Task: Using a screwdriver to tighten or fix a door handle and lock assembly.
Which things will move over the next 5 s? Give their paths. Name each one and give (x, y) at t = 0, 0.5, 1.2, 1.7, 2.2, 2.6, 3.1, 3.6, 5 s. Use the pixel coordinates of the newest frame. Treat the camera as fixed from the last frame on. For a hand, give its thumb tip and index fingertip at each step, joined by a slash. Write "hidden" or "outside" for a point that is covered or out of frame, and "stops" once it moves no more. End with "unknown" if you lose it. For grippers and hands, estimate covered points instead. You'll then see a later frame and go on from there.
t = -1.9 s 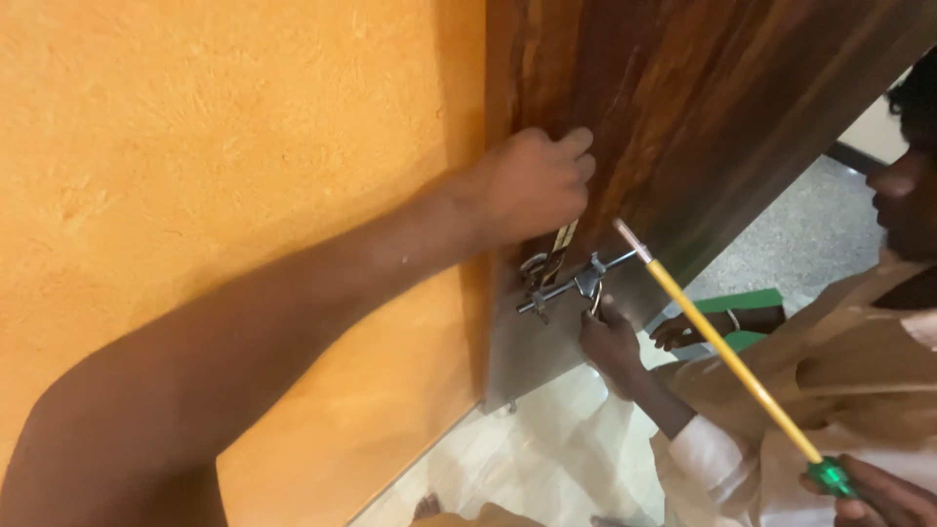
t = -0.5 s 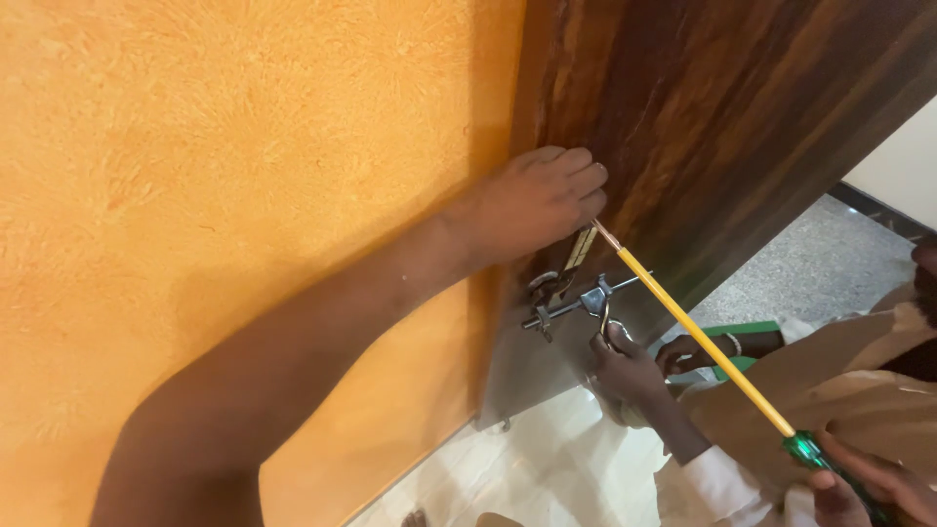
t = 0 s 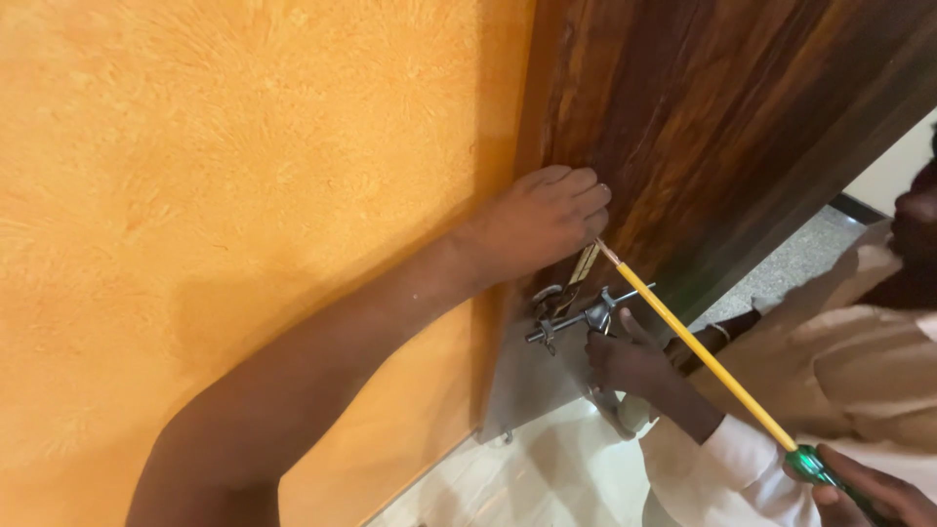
yellow screwdriver with green handle: (739, 392) (729, 393) (717, 398) (715, 409) (704, 412) (685, 407) (696, 401) (710, 390) (694, 388)
left hand: (572, 233)/(582, 226) (574, 234)/(574, 229) (568, 241)/(571, 234) (573, 264)/(579, 266) (627, 300)/(629, 320) (618, 296)/(634, 308) (630, 300)/(643, 300) (641, 301)/(648, 299) (620, 285)/(629, 278)
right hand: (827, 480)/(838, 454) (816, 493)/(819, 459) (825, 480)/(831, 456) (806, 504)/(783, 470) outside/(818, 504) (746, 523)/(747, 482) (760, 504)/(752, 466) (821, 524)/(792, 476) (806, 519)/(790, 463)

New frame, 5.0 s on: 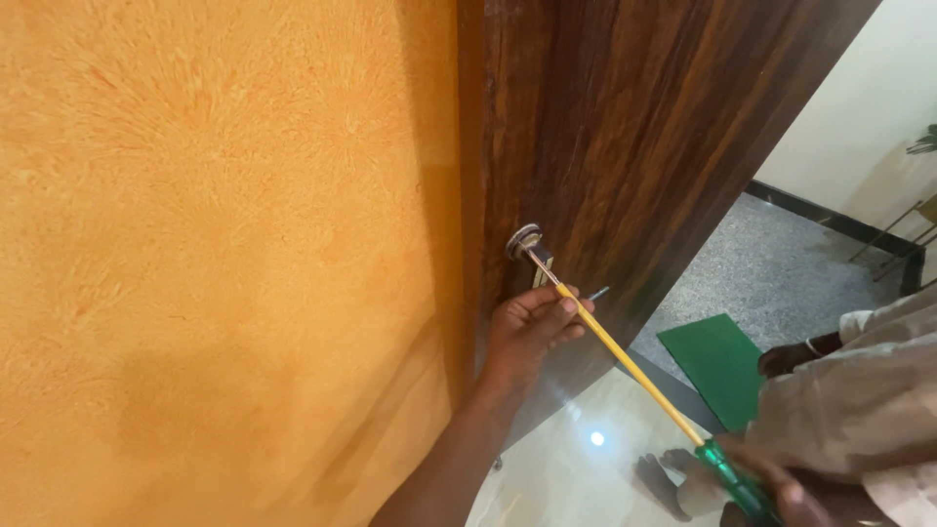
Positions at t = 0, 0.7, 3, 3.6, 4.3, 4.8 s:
yellow screwdriver with green handle: (653, 391) (687, 400) (735, 392) (742, 398) (734, 418) (667, 405)
left hand: (569, 302)/(578, 294) (521, 268)/(539, 246) (519, 267)/(540, 241) (517, 260)/(539, 240) (521, 299)/(530, 289) (559, 306)/(577, 317)
right hand: (773, 503)/(753, 450) (808, 519)/(783, 489) outside/(843, 521) (856, 489)/(895, 501) (901, 499)/(935, 505) unknown

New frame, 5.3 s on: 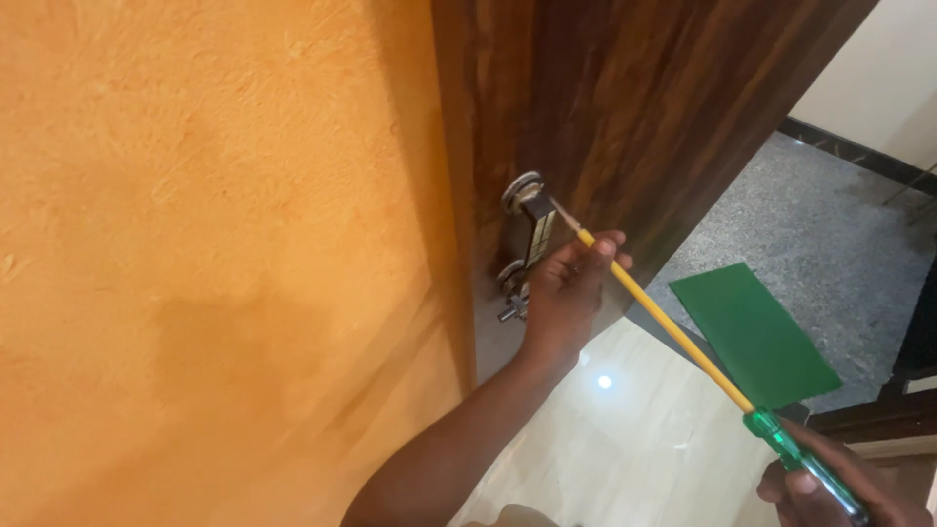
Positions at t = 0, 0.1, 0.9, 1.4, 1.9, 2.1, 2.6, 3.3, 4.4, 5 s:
yellow screwdriver with green handle: (709, 367) (712, 364) (714, 366) (716, 371) (714, 378) (712, 377) (702, 371) (700, 342) (694, 374) (695, 332)
left hand: (613, 244)/(626, 247) (610, 242)/(622, 243) (618, 241)/(628, 255) (616, 244)/(638, 249) (617, 249)/(635, 251) (612, 250)/(636, 249) (602, 254)/(622, 263) (587, 249)/(614, 249) (599, 260)/(616, 265) (579, 246)/(596, 249)
right hand: (782, 466)/(778, 435) (800, 456)/(794, 430) (829, 458)/(796, 450) (808, 482)/(807, 450) (789, 478)/(787, 456) (811, 479)/(770, 438) (773, 491)/(769, 429) (737, 499)/(758, 431) (769, 458)/(779, 427) (850, 431)/(843, 405)

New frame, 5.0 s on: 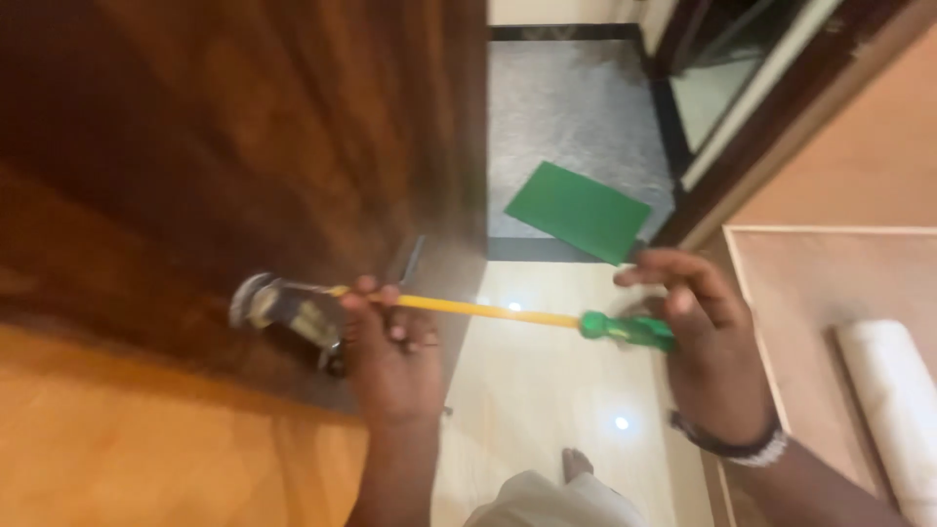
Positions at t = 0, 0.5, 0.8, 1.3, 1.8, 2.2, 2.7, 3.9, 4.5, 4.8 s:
yellow screwdriver with green handle: (498, 312) (534, 344) (525, 309) (521, 290) (525, 291) (525, 315) (530, 306) (507, 298) (520, 302) (525, 294)
left hand: (352, 305)/(373, 291) (347, 302)/(375, 290) (346, 288)/(375, 287) (342, 292)/(376, 274) (348, 291)/(377, 272) (377, 300)/(401, 288) (369, 304)/(403, 285) (363, 298)/(393, 273) (385, 298)/(409, 283) (395, 292)/(420, 281)
right hand: (648, 317)/(635, 288) (622, 368)/(662, 360) (666, 323)/(626, 287) (642, 333)/(606, 280) (622, 322)/(605, 277) (623, 359)/(603, 312) (638, 330)/(630, 285) (614, 342)/(583, 288) (613, 346)/(621, 299) (625, 306)/(621, 256)

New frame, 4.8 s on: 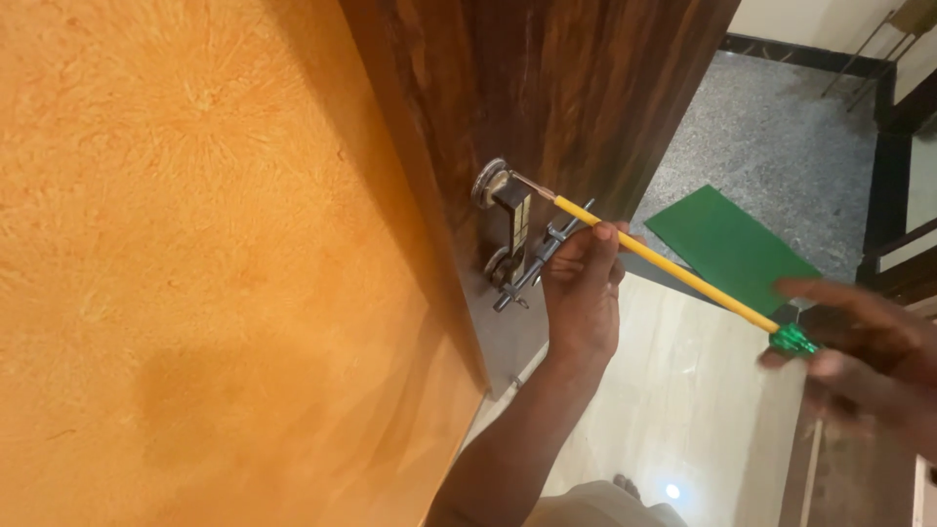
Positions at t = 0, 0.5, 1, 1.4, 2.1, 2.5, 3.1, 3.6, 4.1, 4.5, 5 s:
yellow screwdriver with green handle: (703, 287) (689, 289) (682, 297) (668, 301) (678, 289) (692, 280) (693, 283) (701, 301) (709, 308) (712, 301) (707, 292)
left hand: (604, 230)/(624, 232) (596, 238)/(617, 232) (590, 241)/(608, 232) (592, 242)/(606, 235) (584, 240)/(591, 230) (593, 237)/(605, 228) (597, 240)/(608, 227) (605, 251)/(617, 235) (614, 246)/(629, 239) (623, 249)/(636, 253) (615, 246)/(635, 238)
right hand: (794, 342)/(802, 298) (752, 366)/(777, 305) (740, 366)/(772, 327) (759, 373)/(720, 341) (885, 339)/(803, 301) (777, 356)/(774, 310) (786, 379)/(778, 310) (769, 371)/(770, 348) (817, 366)/(803, 391) (785, 378)/(817, 338) (773, 372)/(783, 311)

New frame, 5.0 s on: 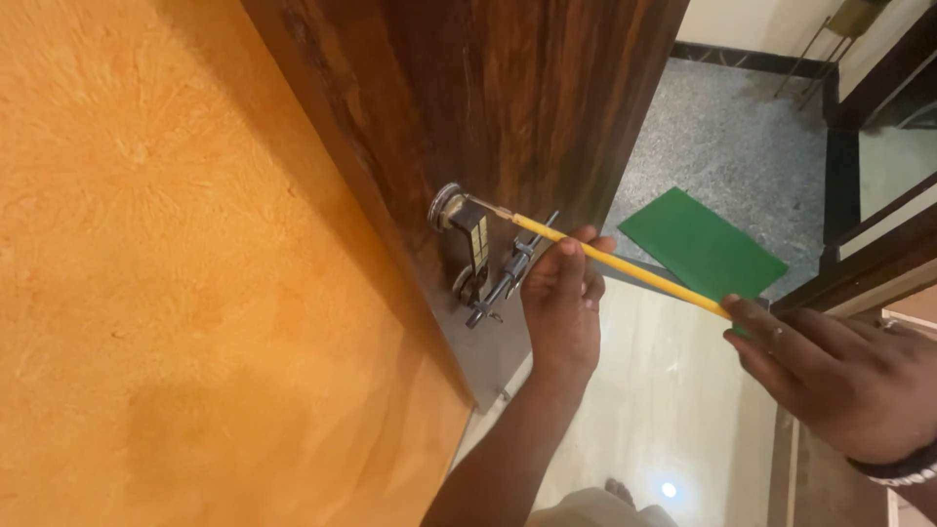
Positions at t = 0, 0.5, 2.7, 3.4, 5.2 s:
yellow screwdriver with green handle: (662, 283) (667, 285) (638, 306) (658, 303) (645, 307)
left hand: (572, 245)/(591, 236) (570, 250)/(588, 239) (699, 346)/(706, 352) (687, 344)/(707, 336) (712, 345)/(709, 357)
right hand: (731, 354)/(733, 295) (737, 360)/(748, 308) unknown

